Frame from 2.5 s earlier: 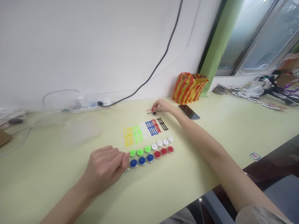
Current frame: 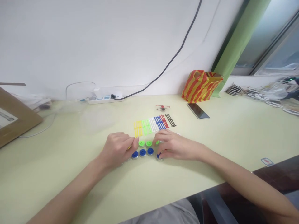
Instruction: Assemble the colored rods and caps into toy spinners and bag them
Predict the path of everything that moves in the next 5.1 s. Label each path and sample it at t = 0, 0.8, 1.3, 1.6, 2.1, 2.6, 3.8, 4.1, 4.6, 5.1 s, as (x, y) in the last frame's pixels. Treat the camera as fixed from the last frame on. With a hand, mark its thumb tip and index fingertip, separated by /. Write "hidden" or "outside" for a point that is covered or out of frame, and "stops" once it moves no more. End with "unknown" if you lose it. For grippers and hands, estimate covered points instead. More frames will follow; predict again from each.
blue round cap: (159, 156) (147, 139) (144, 136) (143, 136) (143, 134) (143, 133) (146, 137) (147, 137) (147, 139) (146, 143)
blue plastic rod: (162, 123) (162, 123) (162, 123) (162, 123) (162, 123) (162, 122) (153, 126) (144, 136) (145, 136) (139, 140)
left hand: (136, 137)/(128, 151) (147, 143)/(145, 139) (143, 139)/(143, 135) (141, 139)/(140, 139) (142, 138)/(142, 133) (142, 137)/(142, 133) (146, 143)/(145, 139) (147, 143)/(143, 145) (146, 142)/(140, 150) (145, 144)/(142, 149)
right hand: (159, 159)/(159, 159) (147, 139)/(147, 139) (171, 109)/(169, 111) (167, 118)/(165, 118) (163, 118)/(162, 119) (162, 122)/(161, 122) (157, 127)/(154, 127) (151, 135)/(145, 134) (152, 137)/(144, 137) (152, 143)/(139, 139)

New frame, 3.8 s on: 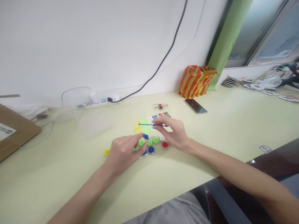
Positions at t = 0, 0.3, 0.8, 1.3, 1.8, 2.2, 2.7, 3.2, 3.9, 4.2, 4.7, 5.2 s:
blue round cap: (146, 136) (146, 136) (146, 139) (144, 143) (142, 144) (145, 145) (148, 147) (146, 144) (147, 128) (163, 96) (159, 103) (159, 103)
blue plastic rod: (150, 125) (142, 135) (140, 136) (130, 143) (133, 143) (133, 143) (138, 143) (142, 144) (144, 130) (162, 96) (159, 103) (159, 103)
left hand: (146, 142)/(144, 138) (147, 143)/(143, 145) (145, 141)/(141, 150) (145, 143)/(143, 148) (143, 144)/(143, 149) (143, 143)/(145, 146) (146, 146)/(140, 156) (146, 145)/(145, 148) (142, 141)/(133, 152) (139, 139)/(131, 152) (136, 136)/(128, 150) (136, 136)/(128, 150)
right hand: (155, 126)/(153, 126) (150, 134)/(144, 133) (151, 136)/(143, 136) (152, 142)/(138, 139) (148, 146)/(138, 138) (148, 146)/(136, 139) (152, 138)/(141, 142) (151, 142)/(146, 143) (154, 127)/(152, 126) (165, 95)/(165, 96) (161, 103)/(162, 102) (162, 103)/(161, 102)

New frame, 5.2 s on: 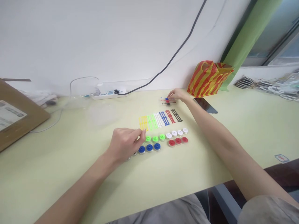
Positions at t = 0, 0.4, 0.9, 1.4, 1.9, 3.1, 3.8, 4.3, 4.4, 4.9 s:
green round cap: (162, 137) (162, 137) (162, 137) (162, 138) (161, 127) (142, 126) (151, 132) (152, 133) (152, 132) (150, 130)
green plastic rod: (155, 121) (155, 121) (155, 121) (155, 121) (155, 121) (154, 119) (152, 129) (150, 131) (150, 131) (150, 128)
left hand: (143, 131)/(134, 144) (142, 130)/(133, 144) (140, 130)/(148, 121) (143, 131)/(150, 114) (149, 132)/(148, 122) (143, 128)/(143, 125) (154, 135)/(152, 130) (152, 136)/(152, 138) (151, 136)/(152, 139) (155, 135)/(151, 135)
right hand: (169, 99)/(168, 98) (168, 94)/(165, 92) (161, 131)/(160, 134) (162, 135)/(161, 138) (160, 128)/(161, 130) (154, 116)/(154, 119) (158, 126)/(159, 131) (155, 131)/(157, 133) (155, 130)/(155, 133) (155, 133)/(152, 128)

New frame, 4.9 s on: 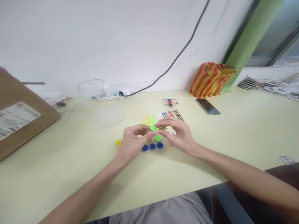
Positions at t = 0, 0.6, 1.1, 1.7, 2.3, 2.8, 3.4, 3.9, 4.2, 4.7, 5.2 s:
green round cap: (154, 128) (156, 131) (157, 130) (155, 130) (155, 131) (153, 127) (162, 116) (168, 100) (169, 96) stops
green plastic rod: (154, 127) (155, 128) (157, 128) (157, 130) (156, 130) (153, 125) (162, 115) (167, 100) (169, 96) stops
left hand: (158, 133)/(155, 134) (161, 135)/(160, 139) (161, 136)/(160, 142) (159, 134)/(155, 138) (159, 135)/(156, 136) (156, 132)/(153, 134) (152, 128)/(153, 127) (147, 123)/(143, 133) (141, 119)/(137, 129) (139, 118)/(137, 128) (142, 119)/(141, 120)
right hand: (158, 131)/(155, 127) (160, 133)/(157, 130) (162, 132)/(158, 131) (163, 128)/(150, 120) (162, 131)/(148, 127) (168, 126)/(155, 130) (165, 116)/(162, 115) unknown

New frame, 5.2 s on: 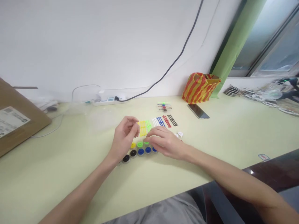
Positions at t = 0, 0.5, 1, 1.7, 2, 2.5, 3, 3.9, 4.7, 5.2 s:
white round cap: (165, 138) (165, 138) (165, 138) (165, 138) (165, 138) (163, 138) (162, 137) (141, 124) (138, 126) (141, 127)
left hand: (139, 123)/(137, 124) (135, 131)/(141, 131) (138, 132)/(149, 129) (135, 128)/(145, 122) (135, 128)/(145, 122) (136, 129)/(145, 123) (136, 129)/(146, 123) (144, 130)/(142, 129) (138, 129)/(139, 131) (140, 130)/(141, 132)
right hand: (153, 143)/(145, 144) (161, 134)/(153, 136) (165, 132)/(165, 130) (171, 125)/(169, 125) (166, 137)/(166, 136) (163, 138)/(163, 139) (162, 138)/(164, 140) (142, 124)/(143, 124) (155, 122)/(155, 123) (153, 123)/(153, 123)

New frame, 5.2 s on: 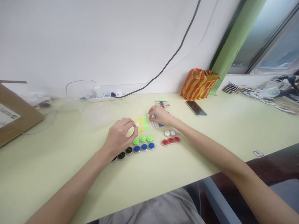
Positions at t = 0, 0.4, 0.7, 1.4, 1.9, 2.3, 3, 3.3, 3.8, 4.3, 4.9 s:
white round cap: (137, 124) (137, 126) (138, 127) (143, 130) (145, 130) (145, 129) (143, 130) (144, 129) stops
white plastic rod: (151, 121) (151, 119) (159, 106) (184, 94) (147, 125) (146, 126) (143, 129) (144, 128) stops
left hand: (136, 128)/(137, 129) (135, 129)/(136, 130) (136, 130)/(137, 133) (142, 133)/(141, 135) (144, 136)/(144, 135) (145, 134)/(145, 135) (144, 135)/(141, 138) (142, 134)/(143, 137) (143, 134)/(143, 136) (144, 132)/(145, 133) (145, 131)/(147, 129)
right hand: (150, 120)/(150, 121) (151, 116)/(151, 118) (161, 108)/(161, 110) (185, 97)/(180, 95) (147, 129)/(146, 127) (149, 127)/(146, 128) (147, 136)/(142, 130) (148, 133)/(144, 129) (148, 134)/(145, 129) (149, 131)/(146, 129) (149, 130)/(146, 128)

